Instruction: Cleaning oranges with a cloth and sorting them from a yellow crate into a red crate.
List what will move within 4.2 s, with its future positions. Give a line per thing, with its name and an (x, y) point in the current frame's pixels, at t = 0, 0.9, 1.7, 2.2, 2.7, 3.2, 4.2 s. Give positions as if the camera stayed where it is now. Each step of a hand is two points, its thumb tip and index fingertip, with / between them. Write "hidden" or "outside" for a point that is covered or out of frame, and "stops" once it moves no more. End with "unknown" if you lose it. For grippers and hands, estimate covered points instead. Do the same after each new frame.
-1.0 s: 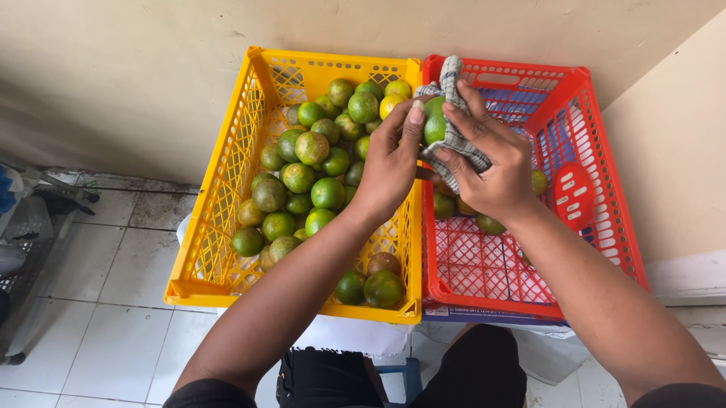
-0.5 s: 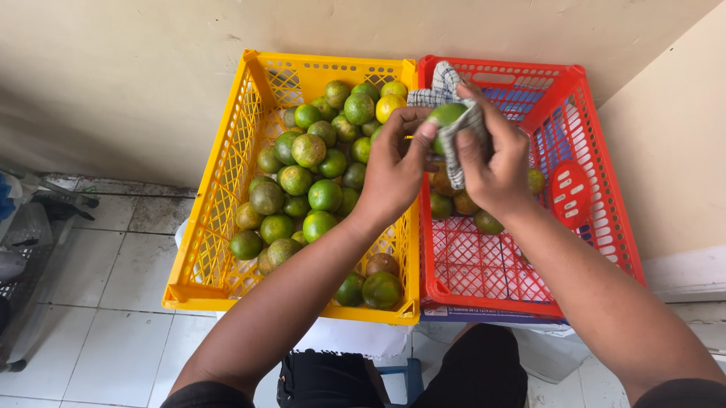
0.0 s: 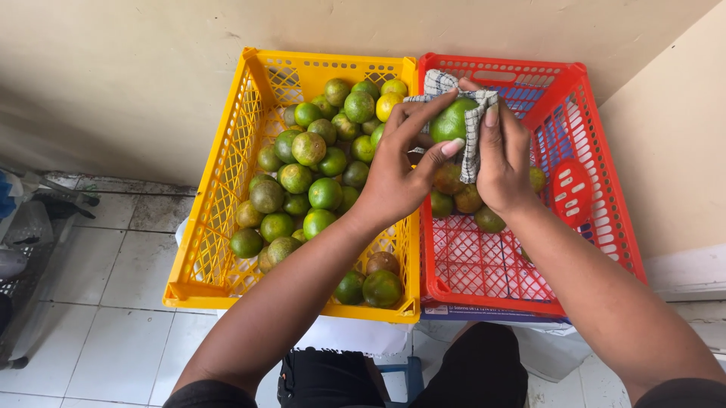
green orange: (453, 121) (448, 116) (453, 131) (452, 138) (456, 138) (447, 129) (452, 118)
checkered cloth: (465, 113) (456, 121) (466, 121) (466, 126) (471, 125) (458, 121) (457, 126)
left hand: (453, 139)/(448, 90) (435, 128)/(441, 92) (453, 143)/(442, 101) (454, 149)/(457, 109) (456, 150)/(465, 107) (445, 136)/(450, 99) (438, 138)/(438, 93)
right hand: (490, 119)/(461, 88) (467, 123)/(460, 88) (496, 107)/(455, 97) (490, 107)/(450, 102) (494, 111)/(456, 104) (483, 117)/(454, 96) (465, 128)/(463, 86)

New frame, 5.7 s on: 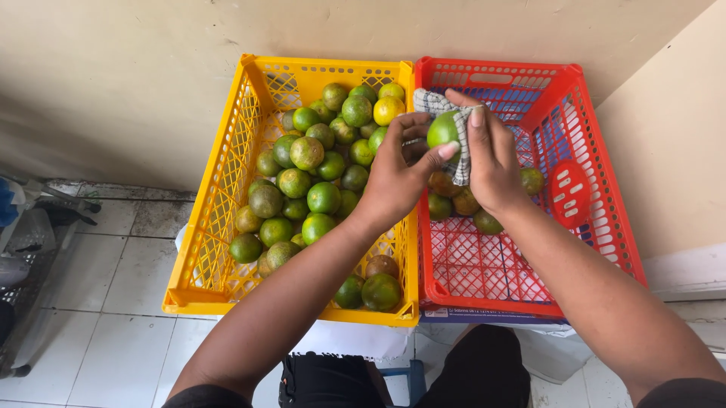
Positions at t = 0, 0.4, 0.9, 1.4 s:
left hand: (452, 146)/(430, 115) (460, 161)/(458, 113) (441, 141)/(440, 111) (428, 134)/(431, 117)
right hand: (480, 116)/(449, 93) (491, 110)/(452, 91) (471, 118)/(445, 89) (456, 128)/(441, 91)

